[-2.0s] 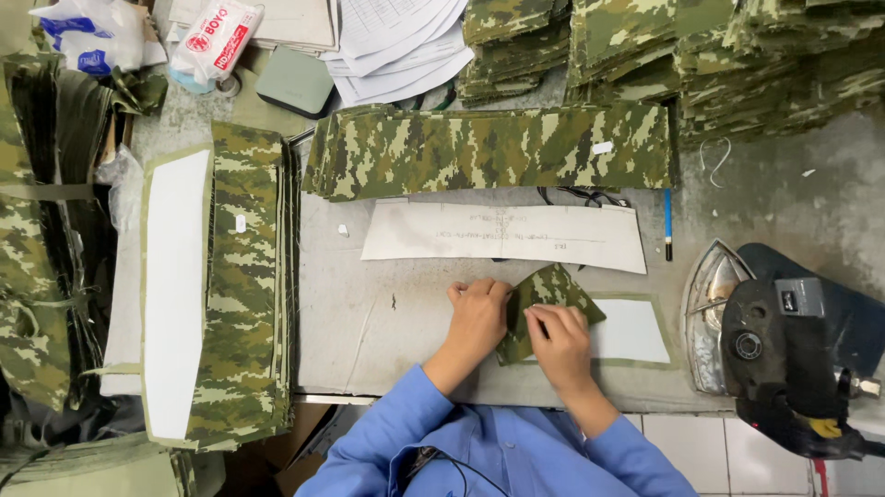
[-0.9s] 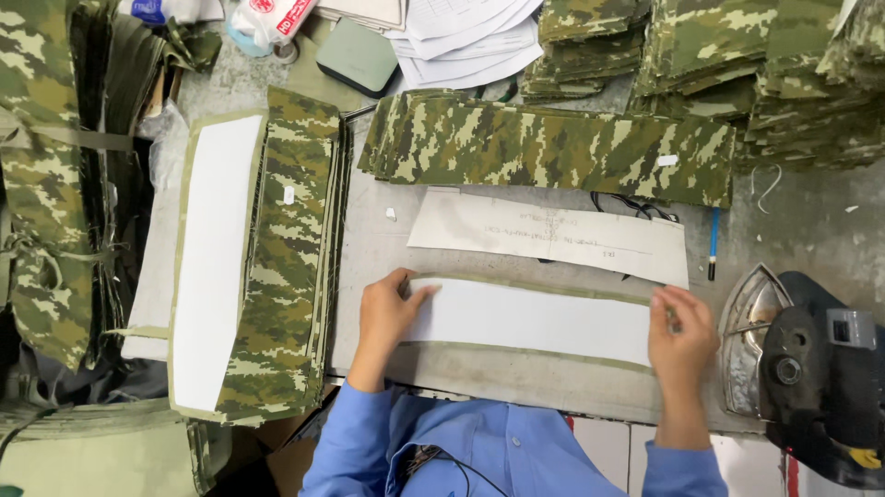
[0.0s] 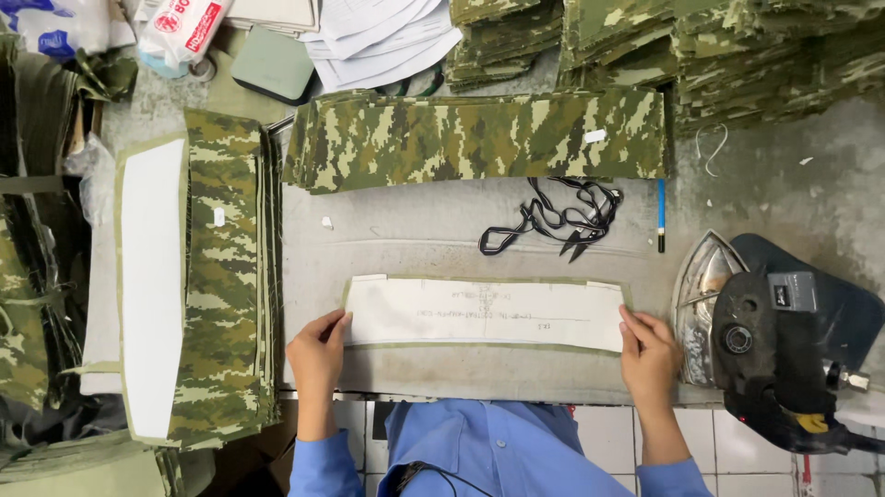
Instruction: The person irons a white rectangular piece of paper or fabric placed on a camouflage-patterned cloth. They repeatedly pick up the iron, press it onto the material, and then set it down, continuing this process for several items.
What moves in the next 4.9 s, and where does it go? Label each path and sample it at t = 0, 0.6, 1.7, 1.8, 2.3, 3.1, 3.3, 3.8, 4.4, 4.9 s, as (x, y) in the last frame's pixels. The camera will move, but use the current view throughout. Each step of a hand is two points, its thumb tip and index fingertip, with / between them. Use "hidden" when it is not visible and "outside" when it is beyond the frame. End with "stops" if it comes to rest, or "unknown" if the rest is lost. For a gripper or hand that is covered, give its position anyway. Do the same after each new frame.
black thread snips with cord: (582, 239) (582, 239) (532, 246) (528, 233) (342, 252) (342, 246) (348, 249) (359, 247) (595, 247) (585, 246)
left hand: (346, 314)/(340, 311) (349, 314)/(342, 308) (348, 312)/(347, 299) (348, 312)/(348, 300) (374, 320)/(376, 296) (382, 317)/(383, 295) (381, 319)/(382, 296) (387, 316)/(385, 297) (537, 287)/(534, 283) (562, 274)/(563, 278)
right hand: (623, 323)/(623, 307) (621, 307)/(617, 294) (577, 257)/(579, 235) (577, 247)/(575, 233) (389, 264)/(408, 238) (381, 277)/(387, 247) (381, 276)/(388, 244) (394, 266)/(405, 236) (591, 272)/(603, 242) (580, 277)/(581, 246)

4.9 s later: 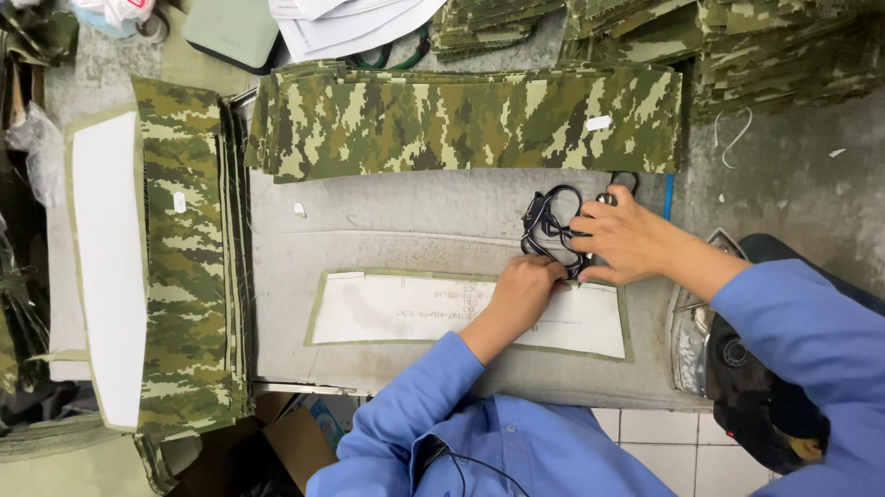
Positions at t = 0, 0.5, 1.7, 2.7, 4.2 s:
black thread snips with cord: (586, 254) (596, 237) (643, 201) stops
steam iron with black handle: (740, 352) (740, 352) (531, 301) (490, 313) (779, 323)
left hand: (560, 275)/(562, 279) (561, 296)/(565, 293) (395, 301)/(409, 290) (364, 318)/(359, 289) (333, 313)/(304, 298)
right hand: (579, 280)/(583, 246) (593, 261)/(592, 223) (491, 323)/(483, 272) (436, 339)/(431, 295) (526, 290)/(538, 266)

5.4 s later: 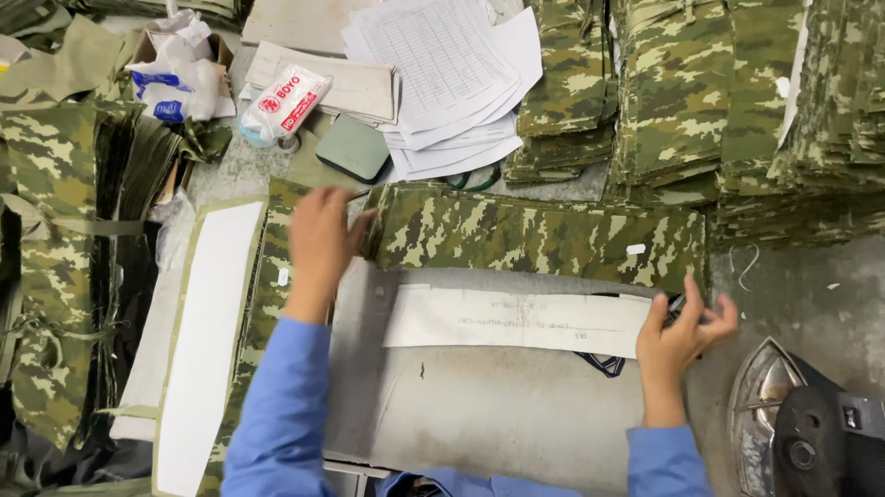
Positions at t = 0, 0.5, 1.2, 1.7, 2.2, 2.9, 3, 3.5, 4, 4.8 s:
camouflage collar piece with white interfacing: (207, 348) (215, 342) outside (540, 440) (612, 443) (609, 437) (606, 437) (597, 437) (608, 416) (535, 425)
left hand: (370, 215)/(349, 200) (204, 396)/(168, 416) outside (431, 395)/(438, 373) (576, 424)/(577, 417) (610, 402)/(620, 396) (605, 398)/(616, 393) (612, 402)/(619, 398) (558, 387)/(561, 382) (409, 412)/(412, 397)
right hand: (657, 298)/(677, 281) (591, 380)/(590, 375) outside (541, 468)/(568, 426) (637, 452)/(705, 444) (631, 399)/(621, 393) (618, 400)/(621, 389) (626, 392)/(620, 393) (586, 408)/(591, 404) (669, 446)/(700, 428)

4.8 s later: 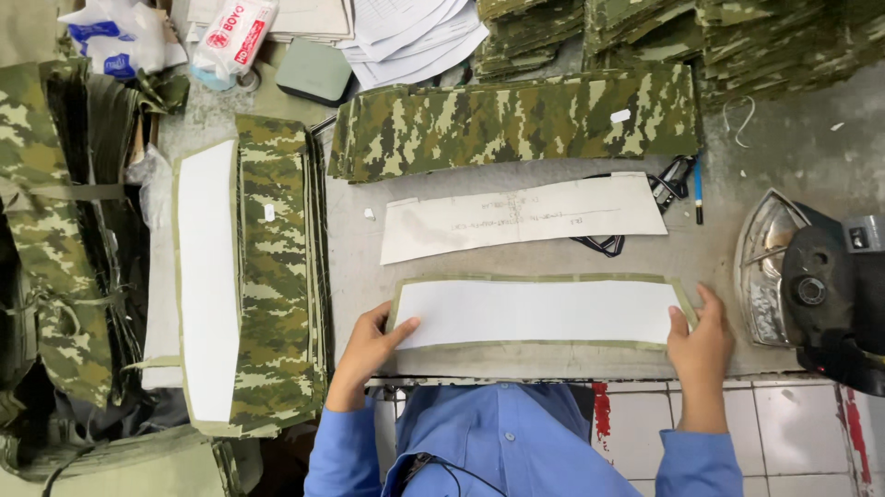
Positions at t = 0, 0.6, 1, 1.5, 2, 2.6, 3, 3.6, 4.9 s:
camouflage collar piece with white interfacing: (539, 312) (511, 306) stops
white paper collar template: (520, 215) (515, 223) (516, 299) (513, 307) (514, 307) (517, 307) (508, 302) stops
black thread snips with cord: (672, 182) (672, 182) (672, 182) (672, 182) (672, 182) (669, 178) (463, 239) (414, 245) (609, 243)
left hand: (412, 312)/(414, 303) (390, 245)/(379, 244) (379, 301)/(373, 298) (379, 313)/(375, 310) (380, 310)/(376, 307) (380, 309)/(378, 307) (374, 308)/(377, 305) (403, 307)/(408, 291) (584, 263)/(587, 269)
right hand: (675, 310)/(704, 288) (651, 227)/(660, 206) (667, 303)/(667, 284) (653, 314)/(651, 299) (655, 310)/(647, 298) (667, 190)/(668, 180) (461, 253)/(473, 236) (411, 271)/(413, 244) (609, 269)/(607, 238)

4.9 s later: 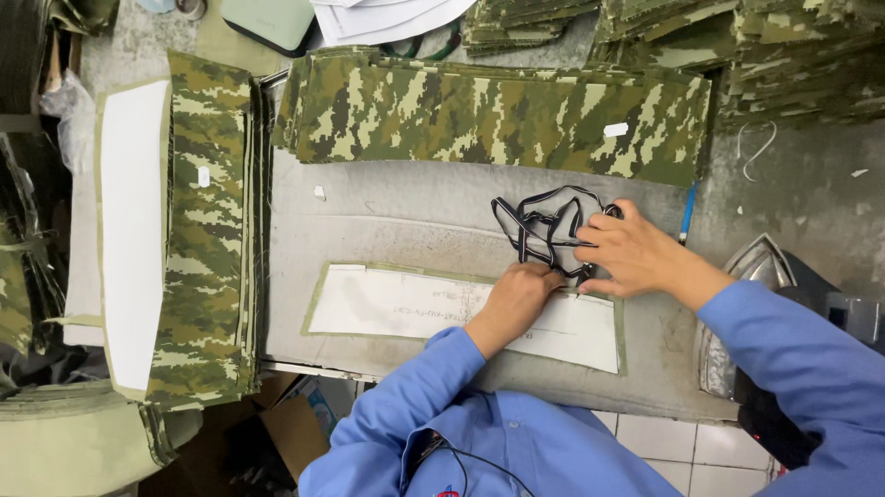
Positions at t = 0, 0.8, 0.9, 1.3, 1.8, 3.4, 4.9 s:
camouflage collar piece with white interfacing: (460, 308) (460, 308) (460, 308) (460, 308) (460, 308) (460, 308) (594, 239)
white paper collar template: (465, 306) (465, 306) (465, 306) (465, 306) (465, 306) (474, 315) (474, 222)
black thread snips with cord: (589, 262) (623, 210) stops
steam iron with black handle: (761, 311) (783, 354) (737, 358) (595, 333) (488, 299) hidden (787, 340)
left hand: (556, 283)/(558, 289) (557, 311)/(568, 298) (553, 312)/(564, 297) (467, 305)/(480, 292) (382, 291)/(393, 281) (333, 303)/(324, 294) (397, 251)/(410, 235)
right hand: (582, 293)/(587, 259) (800, 331)/(852, 299) (734, 353)/(766, 310) (579, 343)/(579, 297) (443, 316)/(433, 272) unknown

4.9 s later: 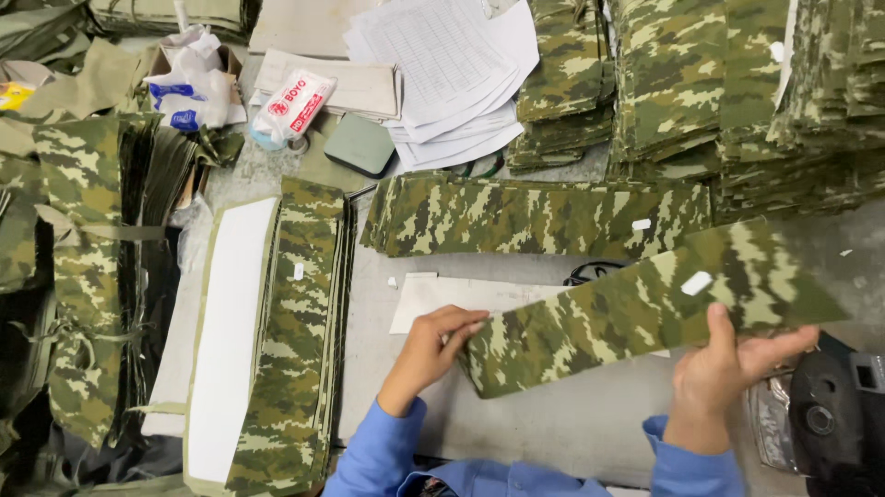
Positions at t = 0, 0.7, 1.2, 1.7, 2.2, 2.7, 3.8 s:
camouflage collar piece with white interfacing: (643, 311) (538, 215) stops
camouflage collar piece with white interfacing: (230, 341) (230, 341) (234, 330) outside (525, 394) (611, 405) (601, 378)
left hand: (480, 325)/(489, 312) (268, 270)/(238, 269) (229, 382)/(192, 405) outside (430, 369)/(428, 357) (585, 390)/(580, 381) (560, 362)/(566, 348)
right hand: (715, 310)/(822, 303) (590, 357)/(588, 350) (573, 368)/(571, 363) outside/(532, 466) (617, 388)/(639, 371) (644, 410)/(649, 391) (647, 357)/(645, 355)

